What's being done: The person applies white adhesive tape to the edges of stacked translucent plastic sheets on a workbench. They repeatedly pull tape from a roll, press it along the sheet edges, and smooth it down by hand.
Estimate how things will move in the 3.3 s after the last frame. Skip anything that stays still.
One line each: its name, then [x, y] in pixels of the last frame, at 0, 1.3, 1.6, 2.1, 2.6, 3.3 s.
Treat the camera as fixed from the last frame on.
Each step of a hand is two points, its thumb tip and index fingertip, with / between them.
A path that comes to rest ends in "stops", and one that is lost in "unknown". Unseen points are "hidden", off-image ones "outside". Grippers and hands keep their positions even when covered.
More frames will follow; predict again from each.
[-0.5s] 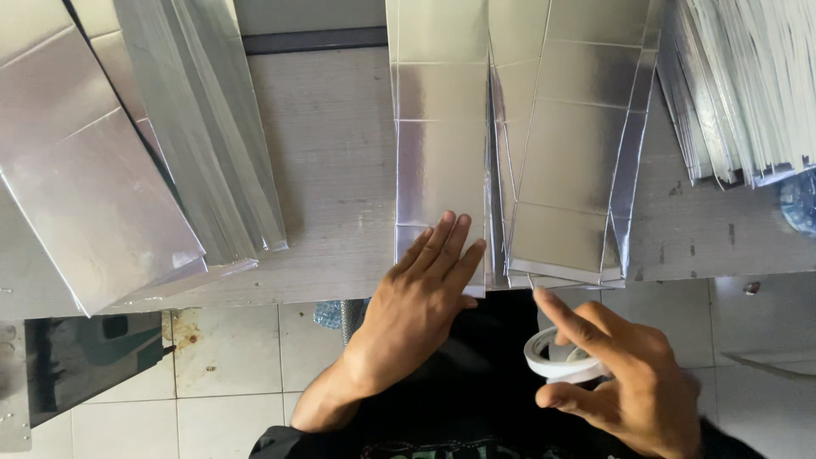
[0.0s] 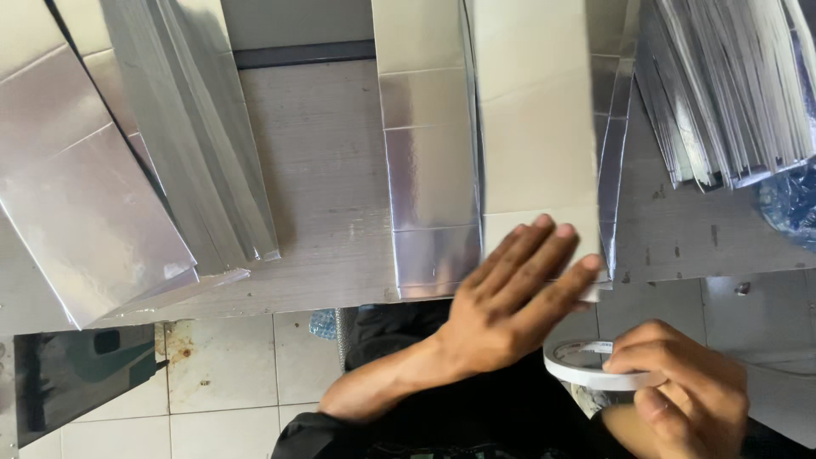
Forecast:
white adhesive tape roll: [602, 365] hidden [516, 309] [539, 302] [524, 292] hidden
left hand: [586, 302]/[586, 262] [388, 294]/[405, 268] [396, 296]/[409, 271] [399, 296]/[412, 272] [403, 292]/[413, 270] [432, 278]/[443, 240]
right hand: [643, 391]/[608, 371] [411, 290]/[425, 293] [409, 287]/[423, 280] [489, 292]/[510, 286] [474, 284]/[508, 291] [492, 280]/[501, 288]

